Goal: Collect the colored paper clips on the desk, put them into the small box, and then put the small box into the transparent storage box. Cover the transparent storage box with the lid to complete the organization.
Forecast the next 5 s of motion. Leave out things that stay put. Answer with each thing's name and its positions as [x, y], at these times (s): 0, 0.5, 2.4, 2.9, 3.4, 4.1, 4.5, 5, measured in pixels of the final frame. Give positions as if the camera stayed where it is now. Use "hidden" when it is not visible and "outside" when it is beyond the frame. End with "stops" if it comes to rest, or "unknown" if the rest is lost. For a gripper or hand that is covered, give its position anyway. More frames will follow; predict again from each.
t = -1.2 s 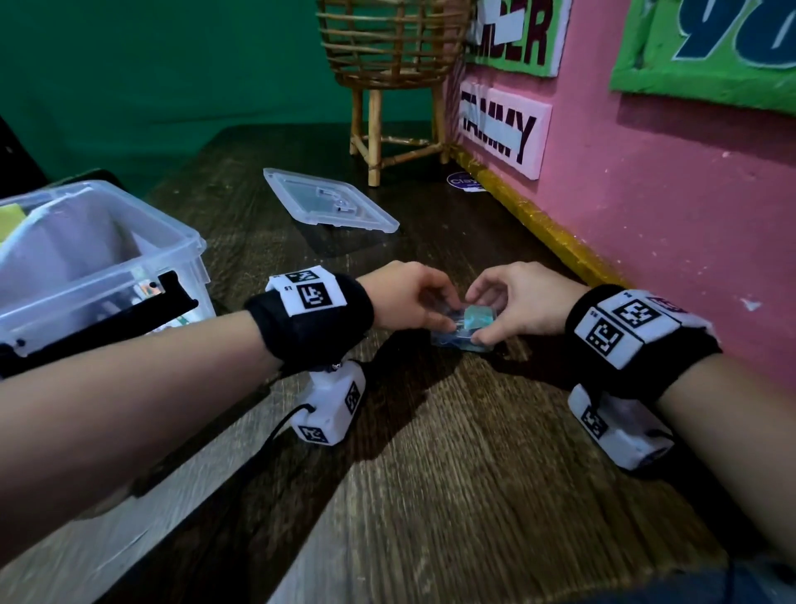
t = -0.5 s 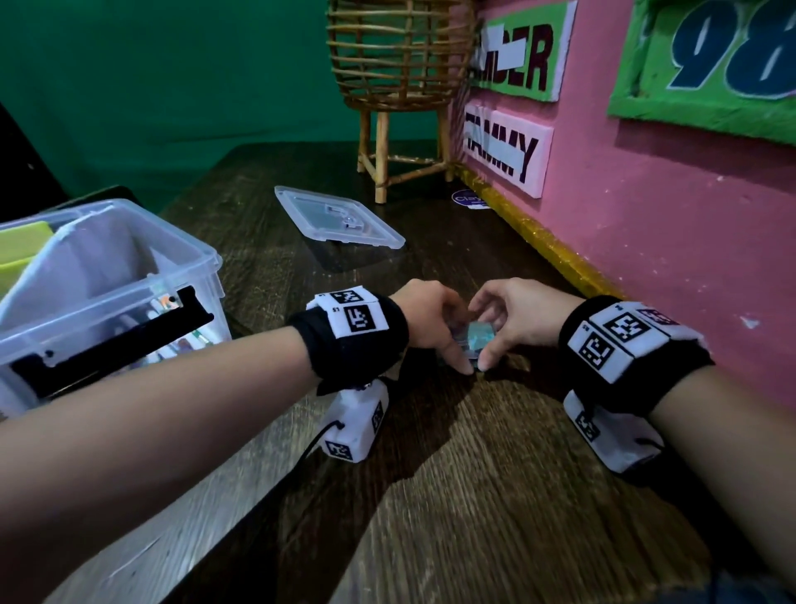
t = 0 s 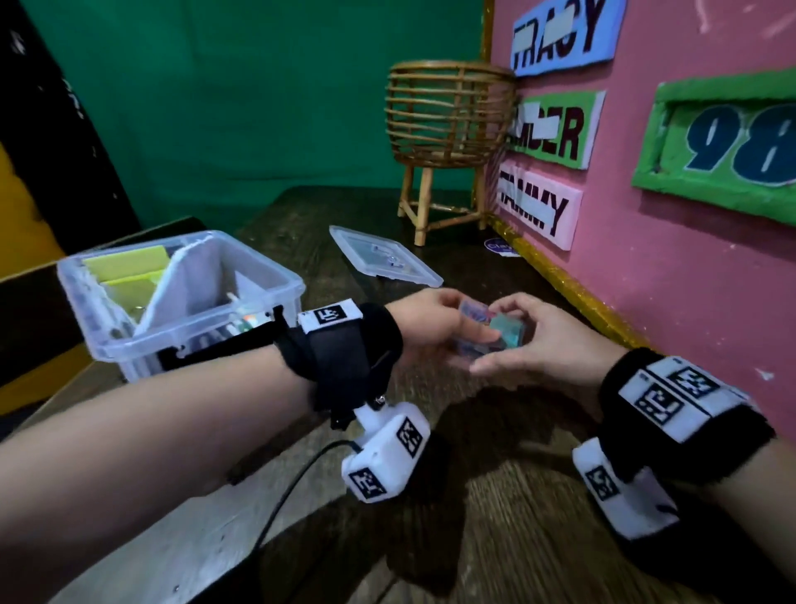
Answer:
transparent lid with black handle: [384, 257] [384, 257] hidden hidden hidden [194, 283] [185, 283] [194, 288]

